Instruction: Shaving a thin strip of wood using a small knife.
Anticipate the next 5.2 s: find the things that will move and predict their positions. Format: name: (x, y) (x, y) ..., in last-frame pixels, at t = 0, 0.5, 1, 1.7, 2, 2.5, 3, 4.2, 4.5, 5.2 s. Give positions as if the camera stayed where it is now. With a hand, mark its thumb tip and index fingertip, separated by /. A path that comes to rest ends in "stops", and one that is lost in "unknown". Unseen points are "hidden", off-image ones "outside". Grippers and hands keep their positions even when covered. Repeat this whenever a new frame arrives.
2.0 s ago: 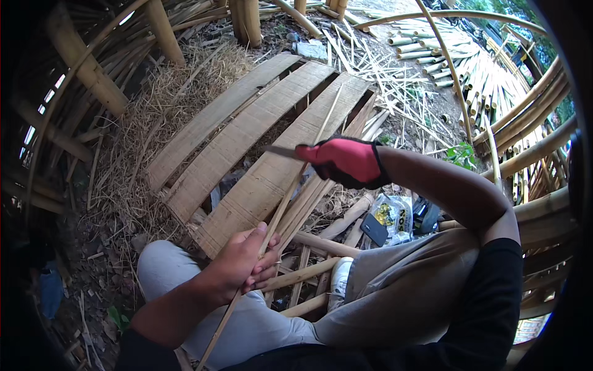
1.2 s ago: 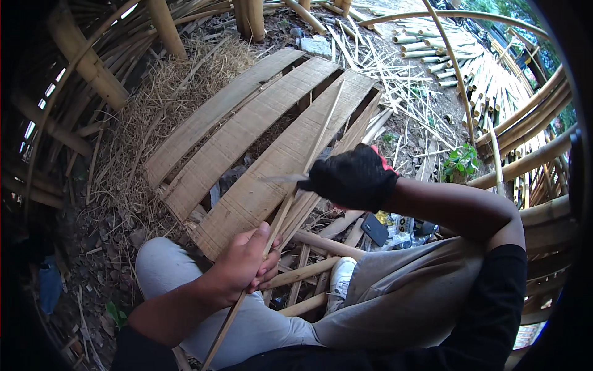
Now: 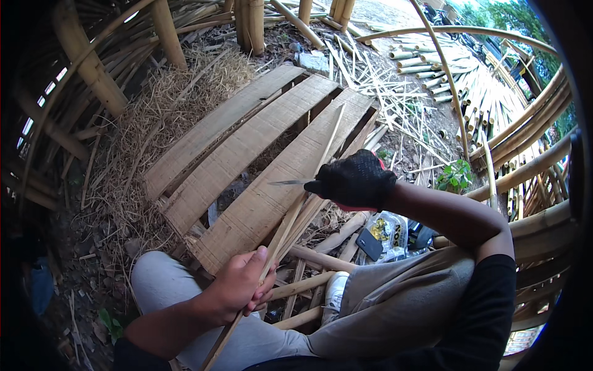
small knife with pink handle: (301, 182) (281, 210) (299, 196) (311, 169) (319, 162) (335, 127) (342, 124) (372, 94) (371, 91) (295, 177)
left hand: (265, 245)/(271, 269) (271, 256)/(269, 269) (272, 259)/(269, 269) (273, 242)/(273, 263) (275, 250)/(276, 271) (274, 246)/(276, 268) (271, 249)/(272, 272) (271, 262)/(274, 288) (262, 252)/(265, 276) (259, 256)/(263, 281)
right hand: (315, 184)/(332, 181) (306, 210)/(304, 202) (313, 201)/(320, 194) (325, 172)/(327, 170) (330, 167)/(335, 163) (348, 133)/(342, 131) (349, 131)/(359, 133) (375, 102)/(390, 110) (375, 92)/(384, 105) (309, 179)/(321, 179)

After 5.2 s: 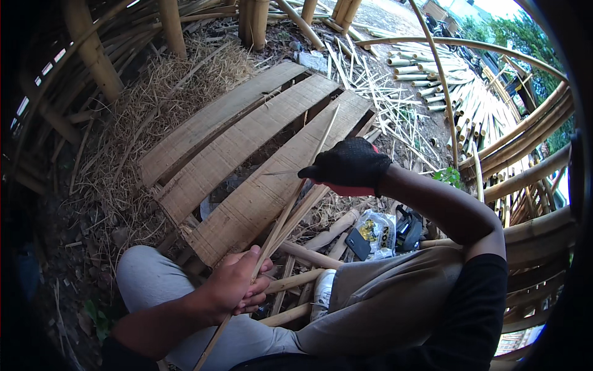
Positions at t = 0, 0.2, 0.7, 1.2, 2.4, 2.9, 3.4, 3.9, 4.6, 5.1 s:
small knife with pink handle: (295, 172) (341, 119) (336, 117) (335, 122) (323, 137) (346, 121) (361, 119) (292, 178) (332, 106) (347, 119)
long thin bamboo strip: (282, 221) (287, 216) (286, 214) (277, 213) (289, 218) (290, 219) (291, 213) (286, 214) (328, 189) (316, 202)
left hand: (258, 246)/(262, 272) (263, 242)/(265, 268) (262, 246)/(264, 270) (252, 241)/(256, 263) (265, 245)/(267, 269) (266, 245)/(269, 270) (264, 243)/(266, 272) (266, 231)/(271, 256) (268, 288)/(284, 323) (265, 288)/(274, 320)
right hand: (309, 174)/(319, 176) (347, 125)/(361, 130) (345, 123)/(355, 126) (340, 124)/(362, 144) (328, 141)/(351, 153) (349, 125)/(367, 134) (365, 118)/(381, 127) (297, 198)/(304, 173) (332, 124)/(338, 120) (356, 122)/(365, 144)

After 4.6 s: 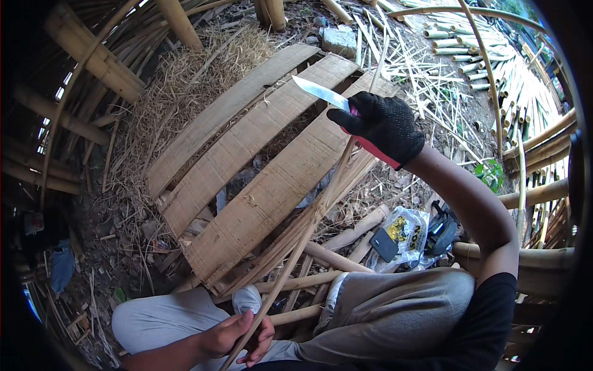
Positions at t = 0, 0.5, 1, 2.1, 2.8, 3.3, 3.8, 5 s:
small knife with pink handle: (334, 98) (355, 114) (315, 148) (345, 140) (309, 175) (303, 191) (324, 189) (279, 265)
long thin bamboo strip: (320, 211) (309, 222) (285, 249) (283, 248) (282, 248) (283, 250) (286, 260) (295, 243)
left hand: (247, 310)/(263, 340) (245, 308)/(253, 337) (240, 298)/(247, 325) (243, 293)/(248, 321) (242, 297)/(247, 325) (246, 300)/(250, 325) (256, 304)/(263, 324) (247, 313)/(252, 340)
right hand: (331, 124)/(345, 115) (367, 118)/(380, 145) (331, 148)/(355, 175) (352, 154)/(360, 188) (325, 184)/(342, 216) (332, 181)/(348, 213) (328, 208)/(320, 210) (295, 281)/(319, 269)

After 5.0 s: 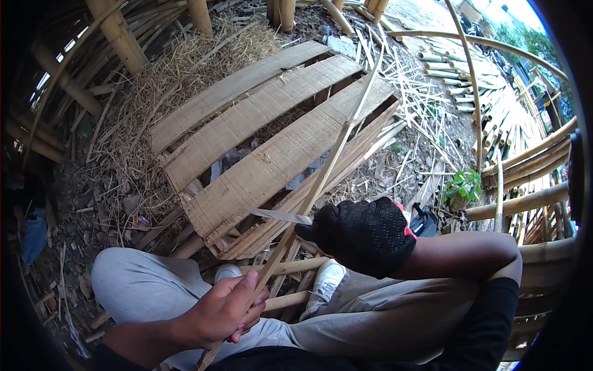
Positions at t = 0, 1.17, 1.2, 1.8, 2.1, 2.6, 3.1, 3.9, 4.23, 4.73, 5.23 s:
small knife with pink handle: (295, 219) (311, 183) (317, 166) (366, 106) (315, 158) (364, 100) (324, 131) (281, 192) (287, 175) (292, 174) (310, 151)
long thin bamboo strip: (313, 195) (301, 189) (297, 189) (315, 186) (305, 189) (304, 188) (292, 190) (293, 203) (297, 197) (288, 198) (288, 199)
left hand: (256, 271)/(258, 306) (238, 262)/(241, 298) (239, 263)/(241, 300) (247, 263)/(249, 300) (243, 267)/(245, 301) (240, 265)/(238, 301) (242, 260)/(235, 291) (245, 257)/(246, 292) (245, 258)/(246, 291) (240, 255)/(241, 290) (241, 253)/(243, 288)
right hand: (311, 234)/(332, 226) (343, 157)/(349, 156) (348, 151)/(355, 150) (371, 118)/(368, 114) (333, 160)/(353, 159) (366, 119)/(368, 118) (330, 144)/(337, 151) (306, 160)/(332, 195) (306, 169)/(328, 204) (310, 176)/(324, 216) (326, 152)/(335, 187)

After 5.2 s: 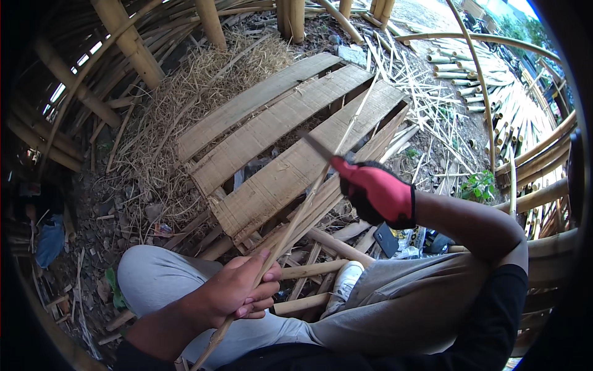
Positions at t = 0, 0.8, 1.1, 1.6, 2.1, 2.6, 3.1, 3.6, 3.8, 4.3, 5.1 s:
small knife with pink handle: (327, 155) (297, 206) (309, 171) (308, 166) (344, 114) (376, 93) (376, 103) (375, 103) (355, 117) (351, 118) (367, 113)
long thin bamboo strip: (309, 198) (310, 197) (310, 197) (324, 196) (342, 176) (336, 170) (334, 157) (332, 158) (328, 161) (327, 165) (327, 166)
right hand: (342, 155)/(351, 187) (323, 219)/(341, 243) (328, 172)/(339, 206) (326, 182)/(327, 177) (360, 127)/(360, 133) (385, 107)/(383, 112) (384, 106)/(388, 129) (375, 118)/(385, 146) (370, 120)/(381, 149) (362, 119)/(375, 152) (352, 144)/(354, 174)

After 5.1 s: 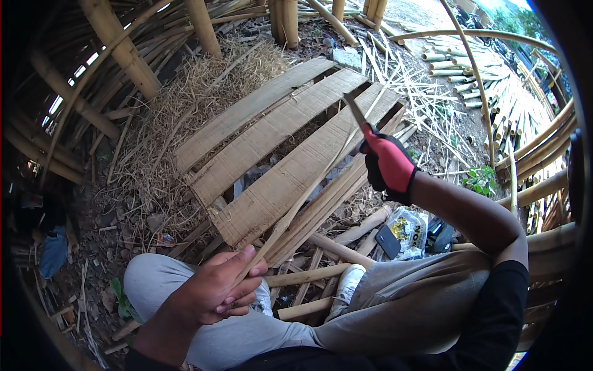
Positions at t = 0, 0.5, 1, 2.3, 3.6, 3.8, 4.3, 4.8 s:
small knife with pink handle: (360, 119) (342, 131) (306, 171) (306, 184) (310, 212) (314, 214) (309, 194) (313, 191)
long thin bamboo strip: (322, 174) (316, 169) (323, 166) (335, 164) (360, 160) (362, 157) (341, 160) (335, 166)
left hand: (250, 247)/(251, 276) (252, 242)/(255, 271) (258, 241)/(262, 267) (278, 230)/(286, 254) (293, 242)/(298, 272) (296, 245)/(300, 274) (282, 231)/(288, 255) (284, 228)/(291, 253)
right hand: (347, 151)/(350, 181) (353, 147)/(352, 168) (330, 182)/(340, 206) (331, 186)/(336, 219) (335, 199)/(304, 188) (336, 203)/(313, 195) (332, 196)/(339, 205) (333, 202)/(345, 194)

